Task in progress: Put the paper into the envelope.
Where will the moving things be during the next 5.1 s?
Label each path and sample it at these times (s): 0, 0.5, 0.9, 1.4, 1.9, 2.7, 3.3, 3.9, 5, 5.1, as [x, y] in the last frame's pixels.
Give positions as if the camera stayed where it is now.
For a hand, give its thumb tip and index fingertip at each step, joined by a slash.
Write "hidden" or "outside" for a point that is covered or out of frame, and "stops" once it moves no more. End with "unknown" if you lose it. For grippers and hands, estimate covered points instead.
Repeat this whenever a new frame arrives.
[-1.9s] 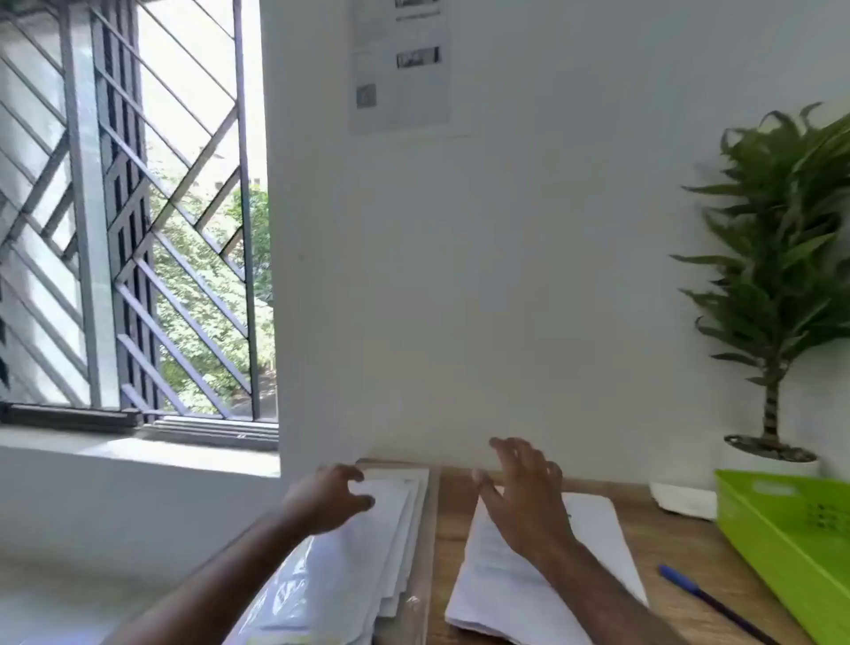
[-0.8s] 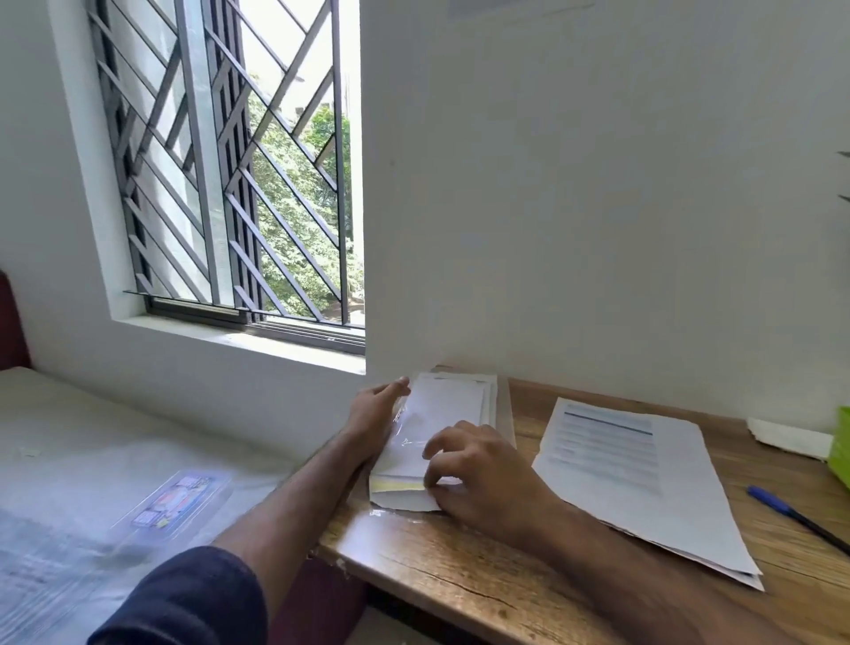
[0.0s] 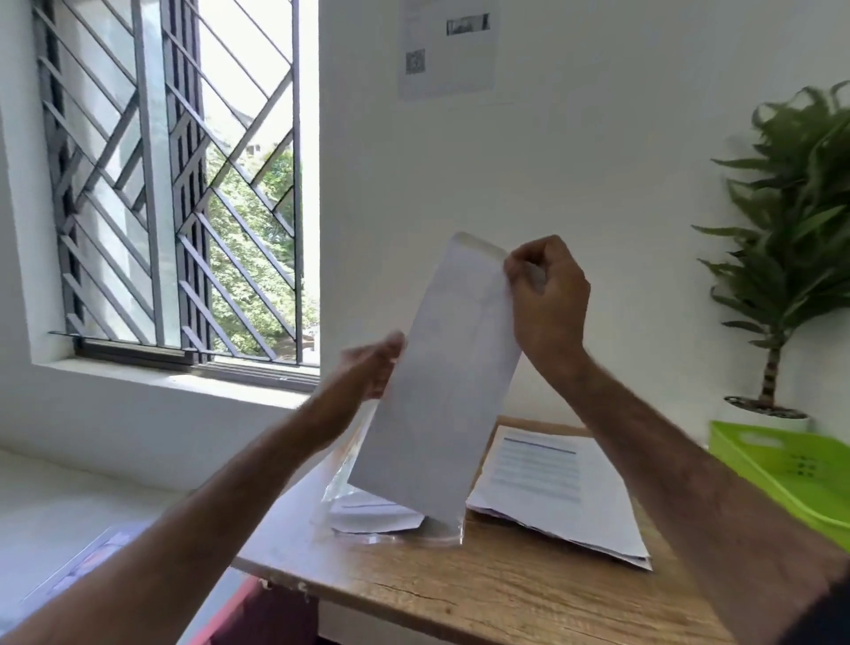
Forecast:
white envelope with yellow flap strip: [442, 379] [442, 362] [449, 450] [424, 446] stops
printed paper sheet with blue table: [555, 487] [555, 487] [555, 487] [555, 487] [555, 487] [555, 476] [551, 469] [600, 355] [533, 438] [531, 437]
left hand: [403, 335]/[412, 369] [414, 368]/[416, 369] [463, 432]/[440, 441] [506, 429]/[491, 448] [503, 438]/[493, 451] [503, 443]/[499, 456] [502, 441]/[498, 455] [492, 383]/[499, 398] [480, 407]/[491, 402] [477, 404]/[489, 403]
right hand: [512, 270]/[512, 267] [536, 320]/[520, 354] [511, 462]/[505, 454] [532, 434]/[540, 449] [605, 442]/[608, 454] [590, 459]/[605, 452] [575, 459]/[583, 449] [661, 373]/[658, 367] [582, 414]/[573, 405] [586, 414]/[574, 411]

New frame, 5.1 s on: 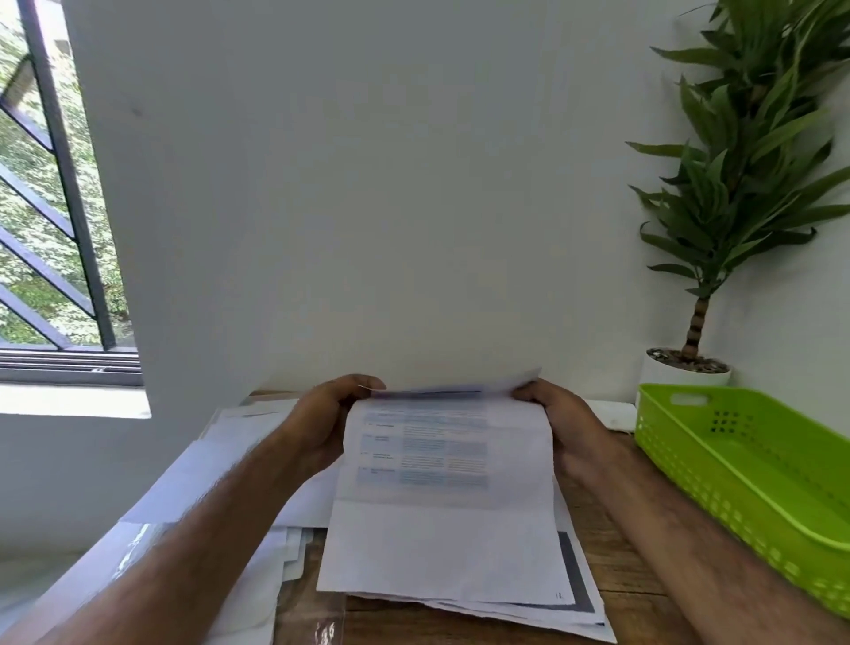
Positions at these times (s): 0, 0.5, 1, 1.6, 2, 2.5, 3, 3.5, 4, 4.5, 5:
white envelope with yellow flap strip: [223, 473] [223, 473] [223, 473] [223, 473] [223, 473] [223, 473] [223, 473] [223, 473] [223, 473] [282, 475] [279, 469]
printed paper sheet with blue table: [446, 476] [437, 471] [450, 455] [450, 430] [448, 436] [451, 413] [448, 401] [448, 419] [480, 416] [488, 415] [497, 449]
left hand: [368, 395]/[384, 393] [383, 405]/[381, 369] [384, 423]/[393, 403] [353, 394]/[380, 404] [388, 416]/[386, 372] [394, 417]/[398, 393] [378, 417]/[385, 397] [374, 389]/[390, 406] [401, 406]/[374, 413] [430, 494]/[401, 467] [402, 471]/[387, 476]
right hand: [513, 394]/[498, 392] [491, 408]/[495, 379] [501, 413]/[494, 394] [530, 390]/[506, 397] [496, 404]/[504, 378] [499, 407]/[499, 389] [506, 420]/[500, 404] [529, 388]/[502, 404] [518, 419]/[518, 422] [527, 415]/[523, 415] [542, 438]/[535, 435]

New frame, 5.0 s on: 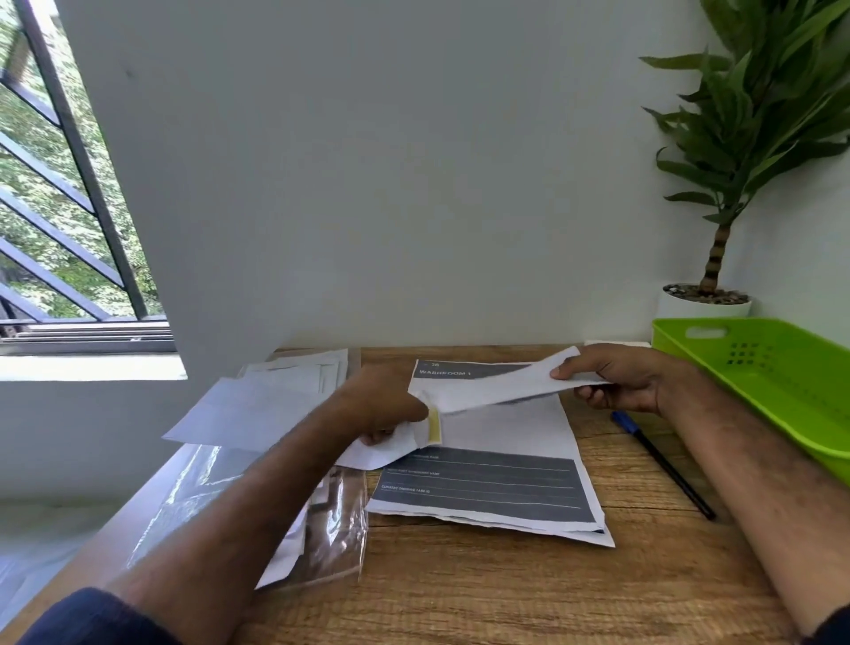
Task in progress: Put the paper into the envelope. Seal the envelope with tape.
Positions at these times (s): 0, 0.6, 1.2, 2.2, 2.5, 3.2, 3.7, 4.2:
white envelope with yellow flap strip: [300, 415] [285, 414] [297, 404] [348, 382] [381, 392] [394, 339] [475, 429] [474, 444]
printed paper sheet with blue table: [502, 386] [473, 388] [442, 378] hidden hidden hidden hidden hidden
left hand: [415, 412]/[400, 417] [414, 406]/[399, 414] [423, 366]/[412, 386] [443, 350]/[431, 371] [479, 389]/[466, 402] [382, 320]/[390, 324] [439, 408]/[433, 386] [478, 382]/[478, 366]
right hand: [549, 376]/[543, 375] [515, 369]/[518, 366] [465, 372]/[461, 376] [477, 322]/[478, 343] [467, 348]/[467, 375] [395, 390]/[394, 365] [487, 395]/[501, 364] [543, 370]/[529, 363]

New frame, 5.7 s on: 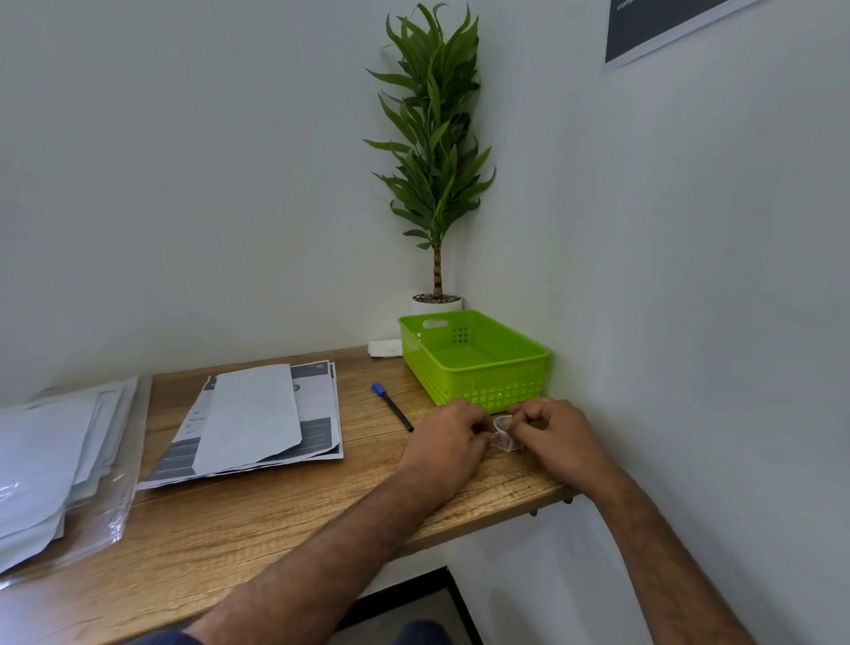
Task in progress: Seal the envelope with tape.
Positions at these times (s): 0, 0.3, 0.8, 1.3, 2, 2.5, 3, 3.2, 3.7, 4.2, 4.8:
white envelope with yellow flap strip: [251, 416] [251, 416] [251, 416] [251, 416] [251, 416] [251, 416] [260, 424] [267, 434] [271, 430] stops
small roll of tape: [503, 434] [502, 434] [503, 432] [485, 424] hidden hidden hidden hidden hidden hidden hidden
small piece of tape: hidden hidden hidden [315, 332] [233, 364] [262, 350] [253, 355] [237, 357] [231, 344] stops
left hand: [494, 427]/[493, 425] [491, 427]/[491, 428] [481, 419]/[479, 425] [317, 343]/[308, 344] [235, 363]/[231, 375] [208, 371]/[212, 372] [205, 378]/[207, 375] [209, 385]/[213, 381] [236, 376]/[248, 352] stops
right hand: [508, 426]/[511, 442] [508, 423]/[515, 443] [503, 410]/[499, 425] [313, 317]/[311, 325] [234, 362]/[234, 363] [261, 345]/[262, 352] [251, 355]/[254, 360] [235, 352]/[243, 361] [226, 345]/[235, 348] stops

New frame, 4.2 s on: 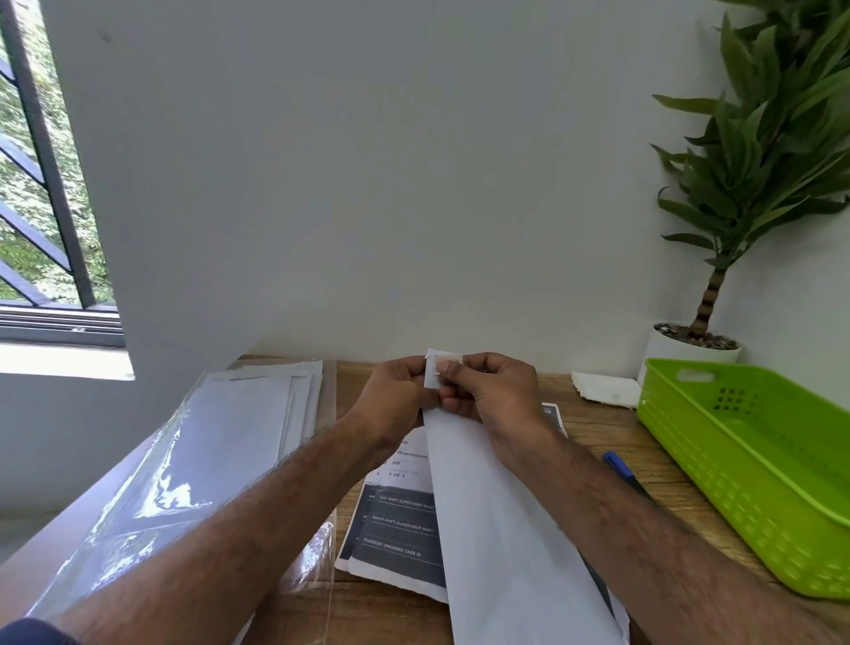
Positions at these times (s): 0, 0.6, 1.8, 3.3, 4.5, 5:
white envelope with yellow flap strip: [502, 521] [505, 523] [456, 468] [432, 484] [441, 507] [457, 517]
small piece of tape: [444, 364] [445, 362] [383, 339] hidden hidden hidden
left hand: [441, 403]/[461, 375] [445, 402]/[463, 379] [382, 341]/[394, 346] [421, 386]/[431, 373] [437, 375]/[435, 367] [451, 369]/[459, 347]
right hand: [438, 367]/[447, 370] [438, 363]/[448, 372] [449, 338]/[473, 312] [467, 361]/[457, 348] [447, 379]/[455, 378] [463, 388]/[461, 379]

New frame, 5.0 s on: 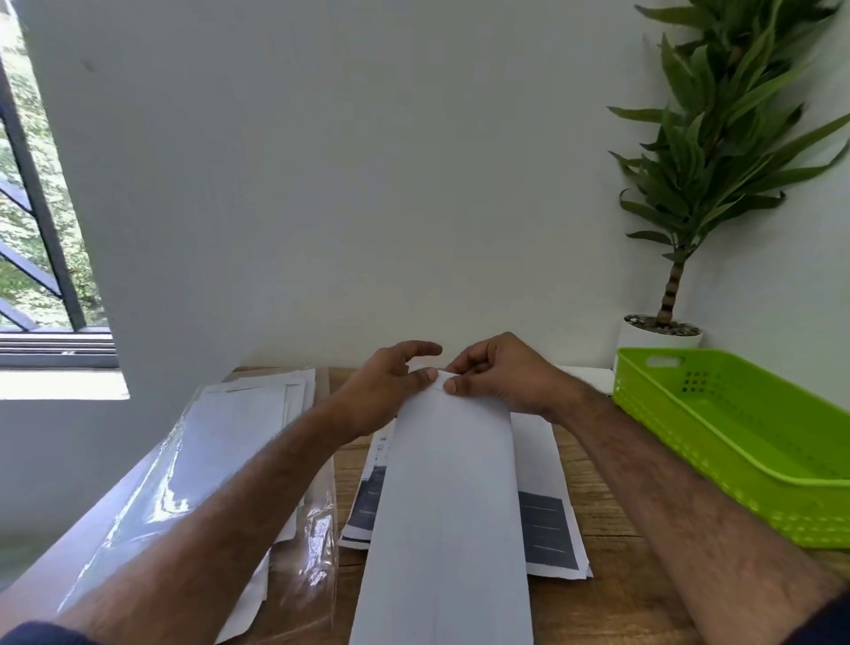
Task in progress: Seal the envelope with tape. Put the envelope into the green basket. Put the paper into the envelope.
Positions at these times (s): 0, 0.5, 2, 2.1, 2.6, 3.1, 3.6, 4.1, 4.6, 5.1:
white envelope with yellow flap strip: [449, 505] [501, 414] [727, 434] stops
white envelope with yellow flap strip: hidden hidden [216, 484] [216, 484] [216, 484] [216, 484] [216, 484] [207, 477] [243, 441] [362, 365]
left hand: [434, 369]/[441, 348] [519, 355]/[515, 356] [566, 459]/[555, 435] [551, 440]/[537, 415] [192, 459]/[191, 441] [151, 548]/[153, 507] [144, 525]/[156, 507] [112, 546]/[153, 514] [55, 517]/[114, 534] [294, 352]/[297, 352]
right hand: [446, 385]/[445, 378] [605, 302]/[587, 287] outside/[788, 413] [760, 442]/[715, 384] [269, 437]/[271, 412] [261, 573]/[214, 515] [247, 532]/[213, 551] [230, 550]/[231, 552] [282, 381]/[291, 407] [497, 306]/[503, 311]

